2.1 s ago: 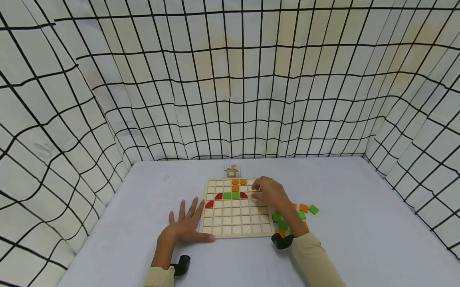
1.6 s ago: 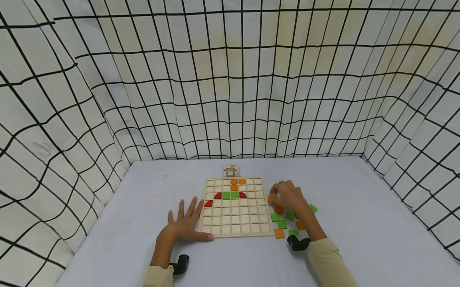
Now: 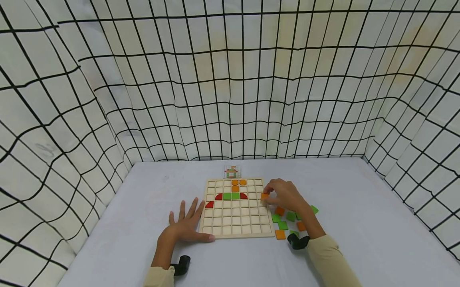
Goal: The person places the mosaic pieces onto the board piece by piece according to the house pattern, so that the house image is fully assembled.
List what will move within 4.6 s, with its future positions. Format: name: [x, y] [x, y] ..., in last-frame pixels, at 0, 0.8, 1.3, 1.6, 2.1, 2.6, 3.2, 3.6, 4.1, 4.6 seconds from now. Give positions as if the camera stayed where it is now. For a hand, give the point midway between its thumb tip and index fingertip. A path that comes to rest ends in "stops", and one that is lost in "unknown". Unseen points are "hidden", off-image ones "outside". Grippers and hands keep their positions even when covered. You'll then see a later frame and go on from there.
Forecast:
orange square tile: [264, 197] [235, 203] [221, 203] stops
right hand: [255, 197] [225, 203] [212, 202] [209, 203] [209, 204] [209, 203] [209, 203] [212, 202] [228, 199] [249, 201]

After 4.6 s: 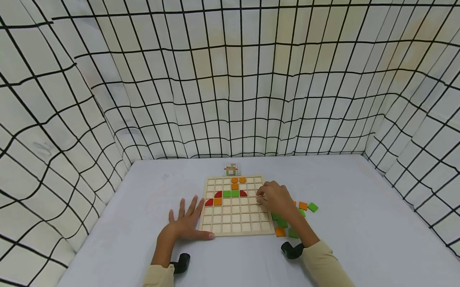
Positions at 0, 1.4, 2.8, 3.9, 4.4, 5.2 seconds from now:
orange square tile: hidden [279, 207] [267, 200] [231, 201] [227, 201] [226, 200]
right hand: [248, 198] [268, 206] [256, 201] [222, 201] [217, 202] [216, 201]

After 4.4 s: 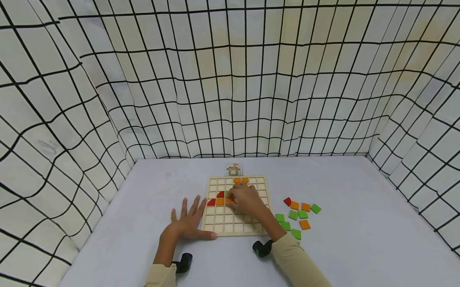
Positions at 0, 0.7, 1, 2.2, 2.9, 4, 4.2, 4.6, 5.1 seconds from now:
right hand: [219, 202] [219, 201] [219, 201] [230, 197] [261, 195] [285, 205] [285, 205] [287, 204] [285, 201]

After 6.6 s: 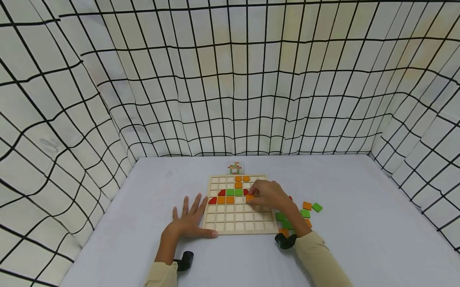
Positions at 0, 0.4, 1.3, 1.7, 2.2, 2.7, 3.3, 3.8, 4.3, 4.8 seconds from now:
orange square tile: [250, 199] [243, 198] [239, 200] stops
right hand: [240, 198] [233, 198] [230, 200] [230, 200] [232, 199] [244, 196] [272, 195] [291, 200] [295, 203] [297, 203]

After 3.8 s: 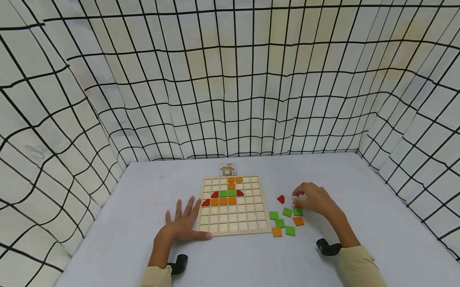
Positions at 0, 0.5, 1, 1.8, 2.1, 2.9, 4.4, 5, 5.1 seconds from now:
orange square tile: hidden [299, 203] [299, 202] [288, 197] [277, 198] [246, 199] [240, 200] stops
right hand: [283, 199] [287, 202] [290, 202] [280, 198] [269, 198] [237, 198] [234, 201] [242, 198] [245, 197]

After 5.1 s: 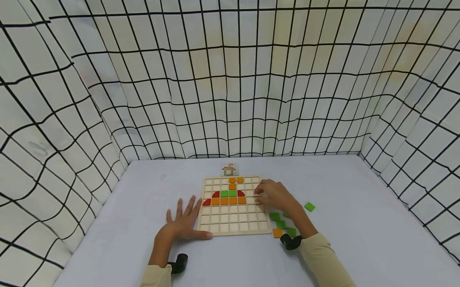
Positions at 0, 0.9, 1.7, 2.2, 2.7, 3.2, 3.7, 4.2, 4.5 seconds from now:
red quarter-circle tile: hidden [283, 199] [284, 199] [275, 196] [258, 196] [251, 198] stops
right hand: [246, 198] [271, 200] [273, 201] [265, 199] [248, 199] [241, 200] stops

